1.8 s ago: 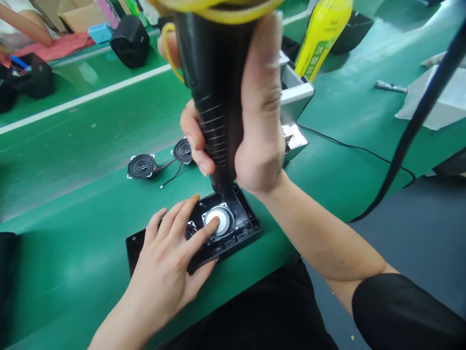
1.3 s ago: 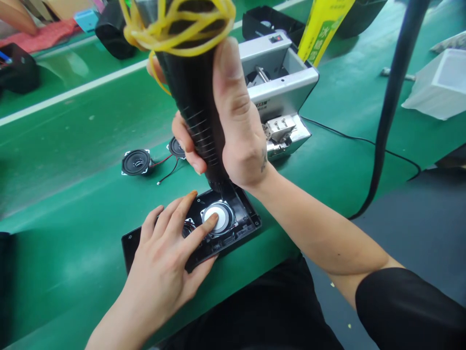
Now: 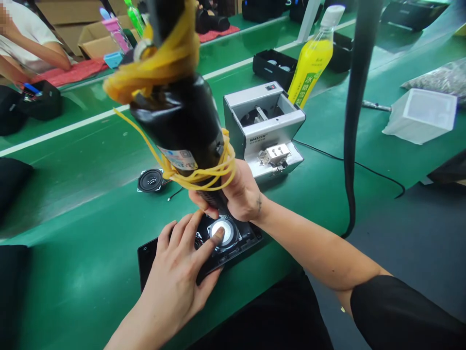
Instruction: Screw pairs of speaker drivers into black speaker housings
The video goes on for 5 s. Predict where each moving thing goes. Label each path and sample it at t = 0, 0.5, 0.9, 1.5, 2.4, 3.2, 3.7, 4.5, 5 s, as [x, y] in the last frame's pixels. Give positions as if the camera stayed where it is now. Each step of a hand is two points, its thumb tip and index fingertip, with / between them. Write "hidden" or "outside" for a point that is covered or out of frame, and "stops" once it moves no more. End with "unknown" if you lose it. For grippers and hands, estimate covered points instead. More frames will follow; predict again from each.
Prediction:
black electric screwdriver with yellow bands: [193, 151] hidden outside hidden [153, 155] [154, 173] [157, 174] hidden outside
left hand: [216, 258]/[222, 236] [212, 253]/[227, 233] [222, 269]/[225, 237] [213, 271]/[224, 238] [213, 273]/[223, 237] [213, 273]/[222, 235] [214, 274]/[222, 237] [174, 259]/[174, 239] [183, 258]/[183, 237]

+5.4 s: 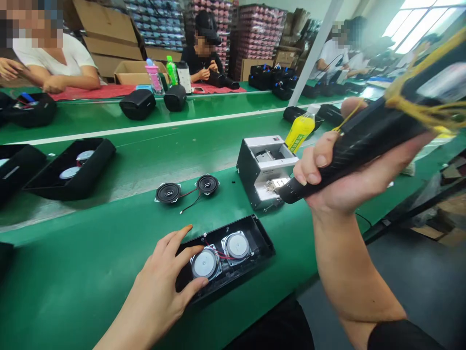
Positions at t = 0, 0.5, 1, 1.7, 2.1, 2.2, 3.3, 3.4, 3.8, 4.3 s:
black electric screwdriver with yellow bands: [375, 131] [238, 159] [224, 169] [209, 177] [194, 191] [192, 193] [359, 128] [359, 129] [373, 133] [255, 177]
left hand: [198, 268]/[202, 251] [203, 271]/[203, 251] [205, 269]/[202, 250] [204, 270]/[201, 251] [201, 270]/[200, 251] [201, 272]/[201, 251] [200, 269]/[198, 247] [198, 269]/[198, 246] [200, 303]/[204, 267] [194, 292]/[206, 265]
right hand: outside/[346, 100] [258, 149]/[212, 168] [243, 168]/[213, 189] [220, 191]/[204, 201] [214, 207]/[199, 210] [214, 211]/[196, 209] [378, 137]/[320, 129] [386, 137]/[320, 129] [430, 136]/[328, 125] unknown

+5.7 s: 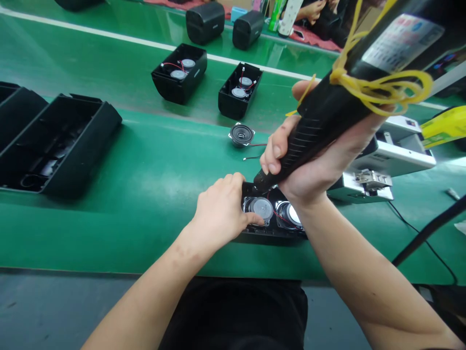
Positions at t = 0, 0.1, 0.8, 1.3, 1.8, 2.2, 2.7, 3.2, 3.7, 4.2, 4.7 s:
black electric screwdriver with yellow bands: [342, 102] [338, 102] [333, 109] [304, 130] hidden hidden outside hidden hidden outside outside
left hand: [260, 219]/[242, 190] [260, 219]/[242, 189] [258, 217]/[244, 190] [256, 216]/[242, 193] [250, 214]/[240, 188] [283, 222]/[302, 200] [271, 222]/[294, 213] [270, 222]/[294, 214] [272, 225]/[296, 217] [275, 227]/[295, 217] [275, 228]/[294, 217]
right hand: [420, 81]/[292, 89] [402, 84]/[289, 90] [375, 115]/[274, 121] [338, 139]/[266, 153] unknown

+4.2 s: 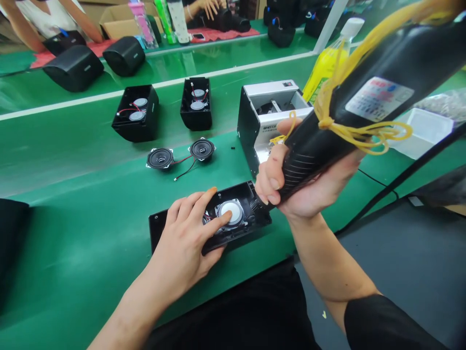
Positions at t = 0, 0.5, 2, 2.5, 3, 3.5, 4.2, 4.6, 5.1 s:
black electric screwdriver with yellow bands: [346, 122] [331, 132] outside [441, 7] [454, 73] [362, 127] [198, 224] [225, 207] [259, 215]
left hand: [216, 237]/[229, 217] [217, 237]/[230, 217] [219, 236]/[229, 218] [218, 236]/[229, 219] [213, 245]/[226, 216] stops
right hand: [374, 128]/[282, 127] [365, 133]/[272, 134] outside outside/[366, 23] unknown

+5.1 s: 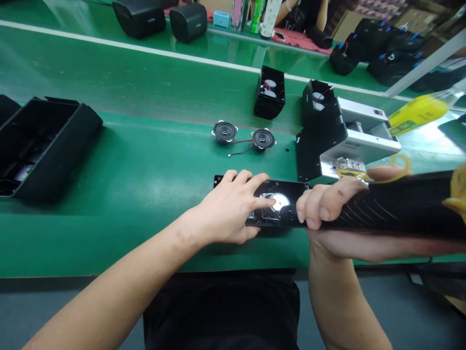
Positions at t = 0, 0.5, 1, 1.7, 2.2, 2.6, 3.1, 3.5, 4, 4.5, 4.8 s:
black electric screwdriver with yellow bands: [408, 204] [406, 211] [405, 211] [392, 207] [375, 199] outside outside outside outside hidden hidden
left hand: [257, 226]/[275, 204] [256, 226]/[273, 204] [257, 227]/[274, 205] [257, 226]/[275, 205] [257, 227]/[275, 205] [255, 225]/[273, 204] [253, 221]/[272, 206] [252, 220]/[274, 205] [251, 221]/[276, 203] [240, 222]/[259, 195] [236, 224]/[250, 203]
right hand: outside/[349, 201] outside/[346, 219] outside/[345, 221] [437, 245]/[335, 181] [357, 195]/[316, 188] unknown

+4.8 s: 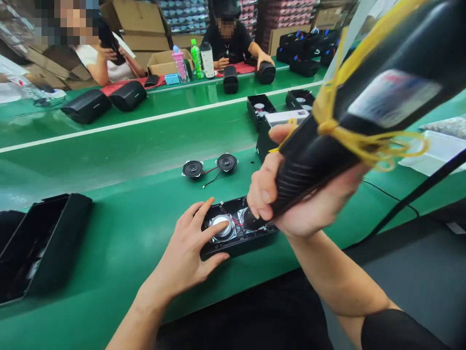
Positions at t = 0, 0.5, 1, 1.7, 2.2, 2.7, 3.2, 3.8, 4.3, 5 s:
black electric screwdriver with yellow bands: [342, 136] [273, 171] [268, 178] [245, 195] [452, 54] [393, 81] [398, 73] [432, 91] [232, 158] [196, 192]
left hand: [222, 249]/[228, 225] [223, 247]/[227, 226] [223, 249]/[228, 227] [220, 246]/[228, 233] [217, 241]/[226, 225] [216, 240]/[226, 225] [217, 240]/[225, 225] [210, 247]/[218, 225] [220, 254]/[221, 228] [220, 253]/[218, 236]
right hand: [395, 140]/[277, 133] [287, 185]/[236, 169] [274, 195]/[232, 180] [247, 218]/[220, 217] outside/[372, 73] [421, 89]/[350, 92] [429, 81]/[354, 87] outside/[367, 85] unknown

